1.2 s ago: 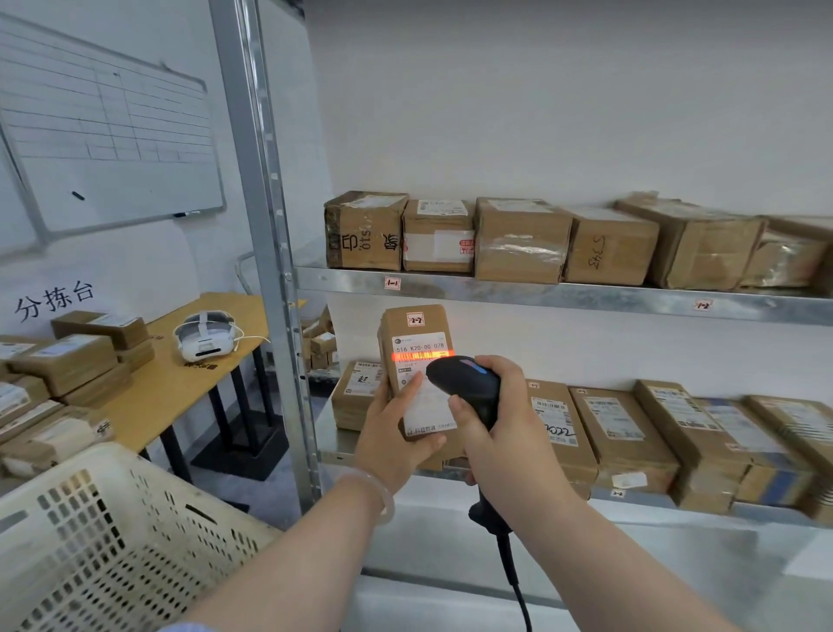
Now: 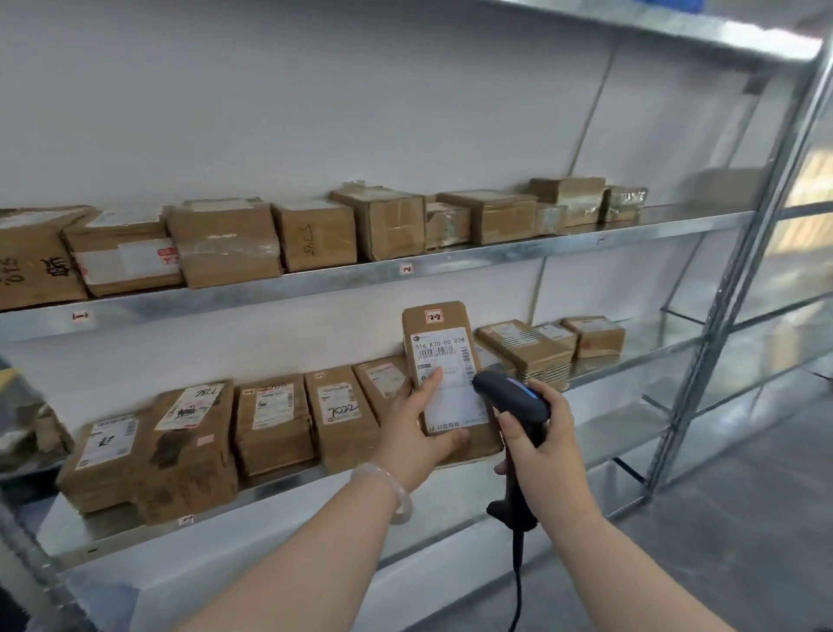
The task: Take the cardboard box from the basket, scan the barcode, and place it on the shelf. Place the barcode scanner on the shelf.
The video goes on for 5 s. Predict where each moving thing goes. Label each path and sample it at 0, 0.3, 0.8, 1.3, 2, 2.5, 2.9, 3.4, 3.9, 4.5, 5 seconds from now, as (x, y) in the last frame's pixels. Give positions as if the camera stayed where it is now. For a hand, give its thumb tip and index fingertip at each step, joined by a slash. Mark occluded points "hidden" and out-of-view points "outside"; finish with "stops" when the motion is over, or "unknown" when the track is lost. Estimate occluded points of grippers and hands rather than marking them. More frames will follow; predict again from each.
narrow cardboard box with white label: (448, 382) (582, 364) (658, 352) (678, 319) (696, 305) (648, 326) (627, 321) (635, 319) (631, 325) (631, 325) hidden
black corded barcode scanner: (519, 427) (673, 404) (741, 382) (743, 338) (746, 317) (694, 324) (670, 321) (679, 311) (615, 328) (532, 405) (459, 484)
left hand: (465, 436)/(440, 370) (605, 413)/(561, 339) (681, 389)/(635, 322) (696, 342)/(655, 288) (718, 315)/(689, 278) (670, 327)/(627, 313) (649, 323)/(613, 316) (644, 322)/(611, 310) (586, 336)/(559, 310) (494, 422)/(457, 395) (423, 506)/(382, 479)
right hand: (502, 416)/(523, 383) (651, 395)/(674, 364) (721, 374)/(748, 348) (728, 331)/(755, 311) (734, 312)/(748, 297) (683, 321)/(690, 308) (661, 319)/(665, 307) (667, 312)/(677, 296) (604, 333)/(615, 310) (521, 415)/(525, 385) (450, 496)/(449, 458)

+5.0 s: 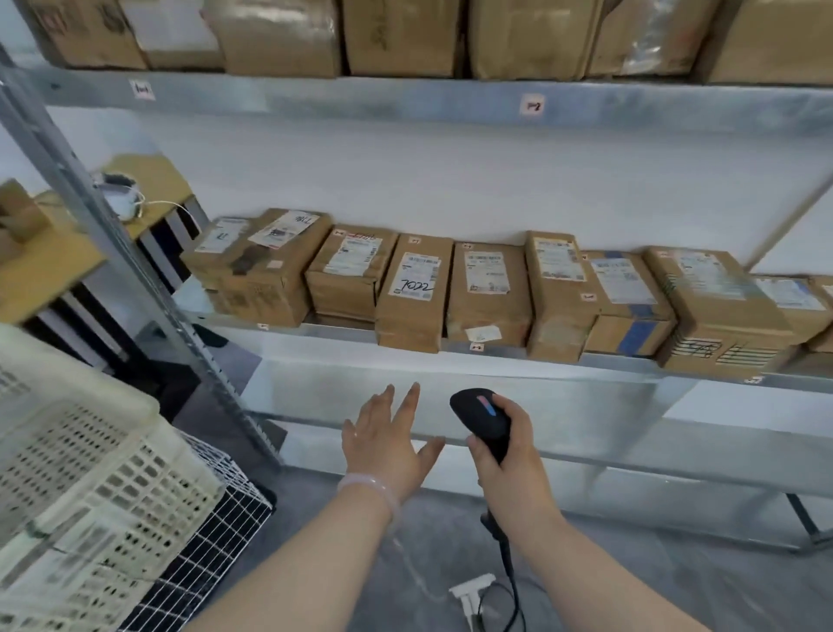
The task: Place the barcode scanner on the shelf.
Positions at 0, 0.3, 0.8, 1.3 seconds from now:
black corded barcode scanner: (488, 431) (417, 403) (413, 403) (412, 389)
left hand: (439, 429)/(411, 377) (380, 408)/(367, 364) (392, 413)/(385, 382) (394, 398)/(387, 373)
right hand: (471, 437)/(491, 397) (408, 406)/(421, 378) (408, 402)/(417, 384) (404, 379)/(421, 367)

